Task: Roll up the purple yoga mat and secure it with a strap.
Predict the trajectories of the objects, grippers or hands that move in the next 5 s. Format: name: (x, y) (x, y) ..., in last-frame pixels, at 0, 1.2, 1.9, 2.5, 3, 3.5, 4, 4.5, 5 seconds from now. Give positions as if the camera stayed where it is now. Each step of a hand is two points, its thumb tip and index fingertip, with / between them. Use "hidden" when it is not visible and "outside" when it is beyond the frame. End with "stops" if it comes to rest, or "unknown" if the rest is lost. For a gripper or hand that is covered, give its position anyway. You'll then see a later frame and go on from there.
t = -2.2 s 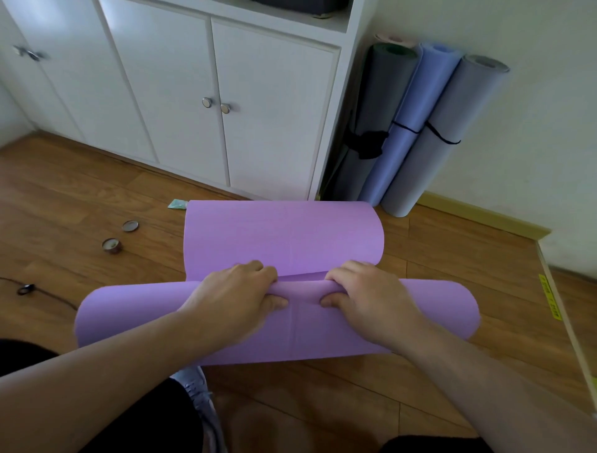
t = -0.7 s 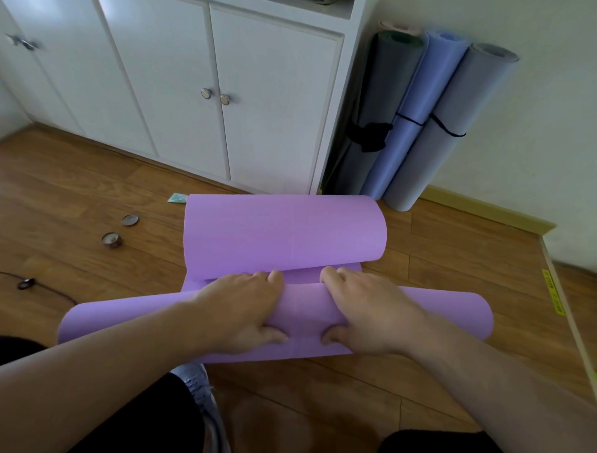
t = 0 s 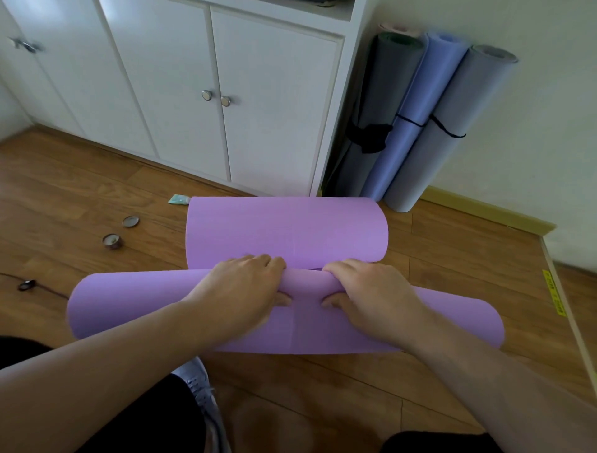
left hand: (290, 298)/(279, 275) (287, 329)/(280, 303) (285, 329)/(278, 310) (283, 315)/(278, 293) (281, 315)/(280, 298) (282, 317)/(285, 291) (283, 312)/(284, 279) (285, 313)/(285, 279) (278, 322)/(283, 287)
right hand: (322, 298)/(326, 283) (330, 319)/(340, 307) (333, 326)/(324, 296) (326, 326)/(323, 287) (328, 321)/(326, 293) (337, 321)/(331, 297) (332, 315)/(332, 294) (337, 313)/(332, 286) (342, 316)/(332, 287)

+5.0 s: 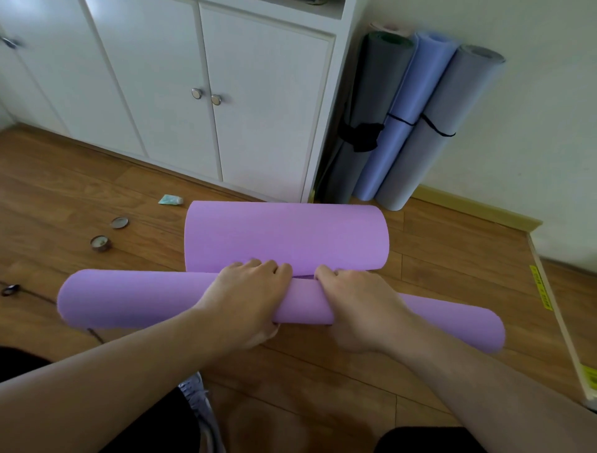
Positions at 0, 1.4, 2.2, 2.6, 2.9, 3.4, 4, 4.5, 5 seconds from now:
left hand: (273, 323)/(277, 287) (283, 323)/(275, 288) (290, 317)/(281, 278) (283, 323)/(279, 282) (275, 319)/(272, 286) (279, 313)/(277, 284) (280, 315)/(277, 283) (281, 318)/(278, 278) (283, 316)/(283, 274)
right hand: (337, 316)/(326, 286) (323, 314)/(318, 273) (320, 319)/(326, 285) (320, 316)/(324, 284) (320, 333)/(313, 274) (321, 329)/(316, 280) (322, 335)/(317, 278) (321, 337)/(316, 276) (319, 331)/(317, 279)

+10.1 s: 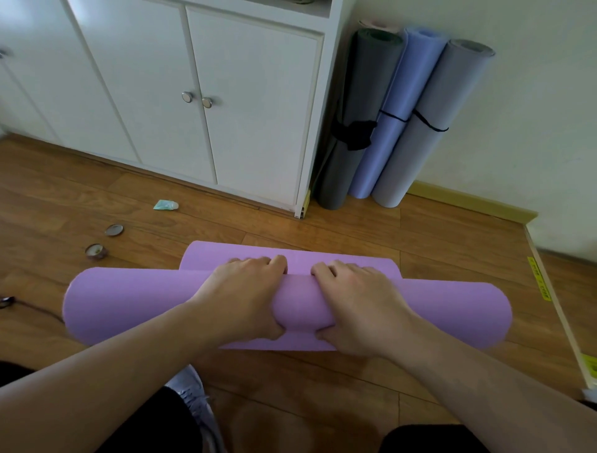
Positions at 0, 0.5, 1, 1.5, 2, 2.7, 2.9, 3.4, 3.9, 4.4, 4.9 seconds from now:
purple yoga mat: (296, 299) (296, 299) (298, 303) (297, 304) (296, 306) (298, 311) (301, 313) stops
left hand: (284, 321)/(282, 272) (284, 320)/(285, 271) (285, 320)/(283, 272) (283, 323)/(284, 275) (279, 323)/(282, 274) (284, 329)/(284, 277) (278, 332)/(283, 274) (280, 331)/(285, 275) (280, 337)/(286, 275) stops

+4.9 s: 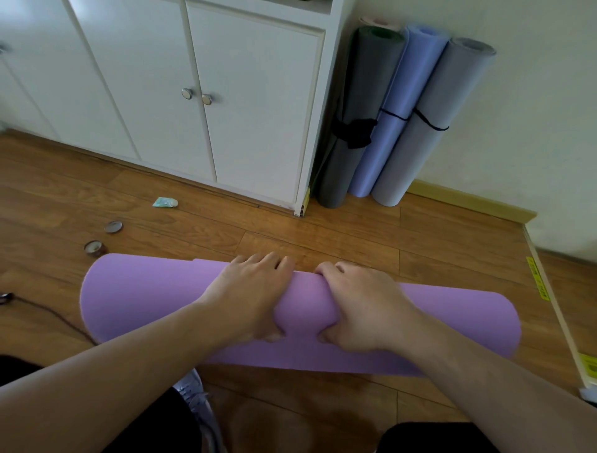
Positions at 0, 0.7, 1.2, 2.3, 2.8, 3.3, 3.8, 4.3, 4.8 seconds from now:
left hand: (281, 336)/(287, 275) (286, 331)/(286, 279) (288, 332)/(290, 275) (292, 336)/(296, 275) stops
right hand: (314, 335)/(316, 277) (321, 344)/(315, 271) (320, 347)/(316, 273) (320, 345)/(316, 276) (322, 342)/(319, 272) (322, 346)/(320, 275) (321, 348)/(318, 275) (318, 346)/(316, 272) (317, 345)/(313, 270)

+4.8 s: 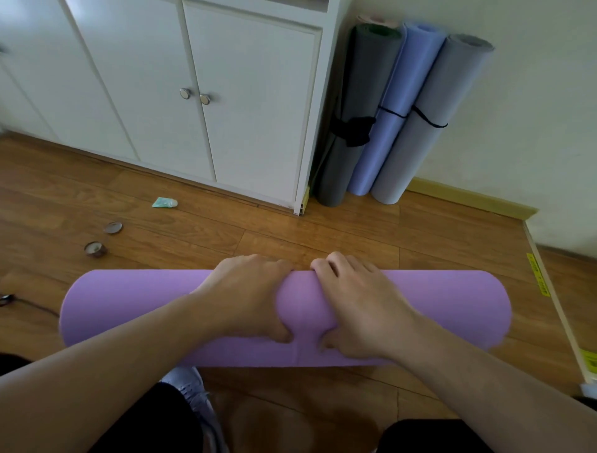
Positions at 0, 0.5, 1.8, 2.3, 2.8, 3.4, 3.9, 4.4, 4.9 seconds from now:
left hand: (293, 338)/(293, 279) (291, 339)/(291, 281) (292, 339)/(296, 270) (287, 338)/(296, 271) (291, 342)/(294, 268) (292, 345)/(298, 267) (285, 339)/(292, 266) stops
right hand: (316, 343)/(312, 268) (320, 350)/(311, 266) (315, 332)/(315, 269) (313, 332)/(313, 269) (315, 333)/(312, 262) (312, 333)/(311, 263) (313, 331)/(309, 260) (317, 328)/(313, 259) (313, 325)/(312, 255)

